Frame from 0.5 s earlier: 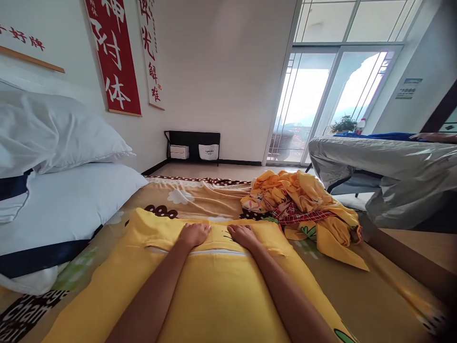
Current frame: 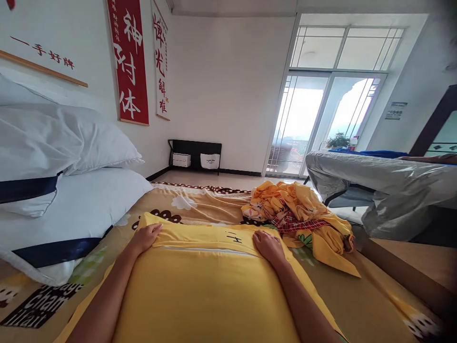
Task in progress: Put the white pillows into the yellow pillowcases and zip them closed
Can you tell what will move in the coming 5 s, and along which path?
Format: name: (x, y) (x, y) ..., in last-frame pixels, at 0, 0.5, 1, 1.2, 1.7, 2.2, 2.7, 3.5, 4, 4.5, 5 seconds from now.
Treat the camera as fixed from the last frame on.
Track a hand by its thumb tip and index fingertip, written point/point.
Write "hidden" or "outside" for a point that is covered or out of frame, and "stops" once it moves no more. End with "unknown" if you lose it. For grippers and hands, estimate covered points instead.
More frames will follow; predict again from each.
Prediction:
pillow in yellow rabbit pillowcase: (204, 288) (196, 276) (203, 278) (205, 275) (202, 276) (201, 274) (199, 273) (196, 274) (193, 275) stops
left hand: (163, 225)/(163, 226) (154, 232)/(160, 231) (149, 247)/(149, 241) (149, 249)/(149, 245) (153, 246)/(150, 246) (154, 244)/(150, 245) (153, 242)/(152, 245) (154, 243)/(153, 245) (151, 244)/(149, 247) stops
right hand: (256, 235)/(253, 238) (169, 233)/(173, 235) (161, 248)/(159, 244) (161, 245)/(160, 249) (162, 245)/(159, 249) (162, 241)/(157, 243) (155, 245)/(152, 249) (157, 249)/(152, 248) (159, 248)/(156, 250) (156, 246)/(152, 250) (156, 246)/(154, 246)

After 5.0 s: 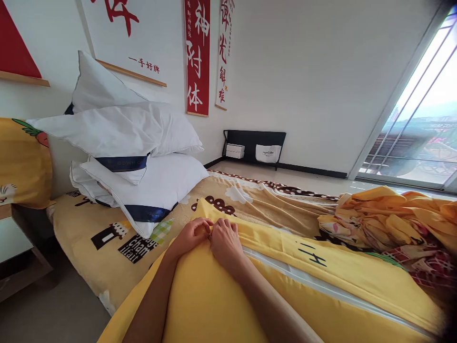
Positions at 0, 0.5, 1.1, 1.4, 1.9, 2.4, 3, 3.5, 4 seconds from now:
pillow in yellow rabbit pillowcase: (258, 291) (262, 294) (254, 292) (254, 292) (278, 307) (276, 300) (281, 307) (285, 321) (297, 337)
left hand: (210, 233)/(210, 234) (211, 229)/(213, 221) (208, 228)/(211, 221) (207, 227)/(211, 222) (209, 227)/(211, 222) (209, 225)/(211, 222) (210, 240)/(217, 229) (215, 234)/(218, 233) (297, 293)/(300, 288)
right hand: (213, 234)/(211, 233) (214, 233)/(212, 237) (249, 249)/(250, 254) (305, 269)/(304, 277) outside outside (435, 335)/(413, 322) outside/(435, 339) unknown

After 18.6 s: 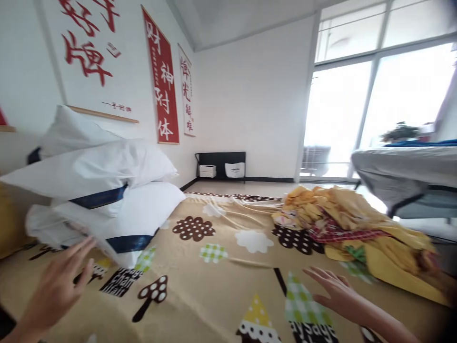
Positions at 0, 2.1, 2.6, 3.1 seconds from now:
crumpled yellow pillowcase: (343, 208) hidden (354, 196) (276, 230)

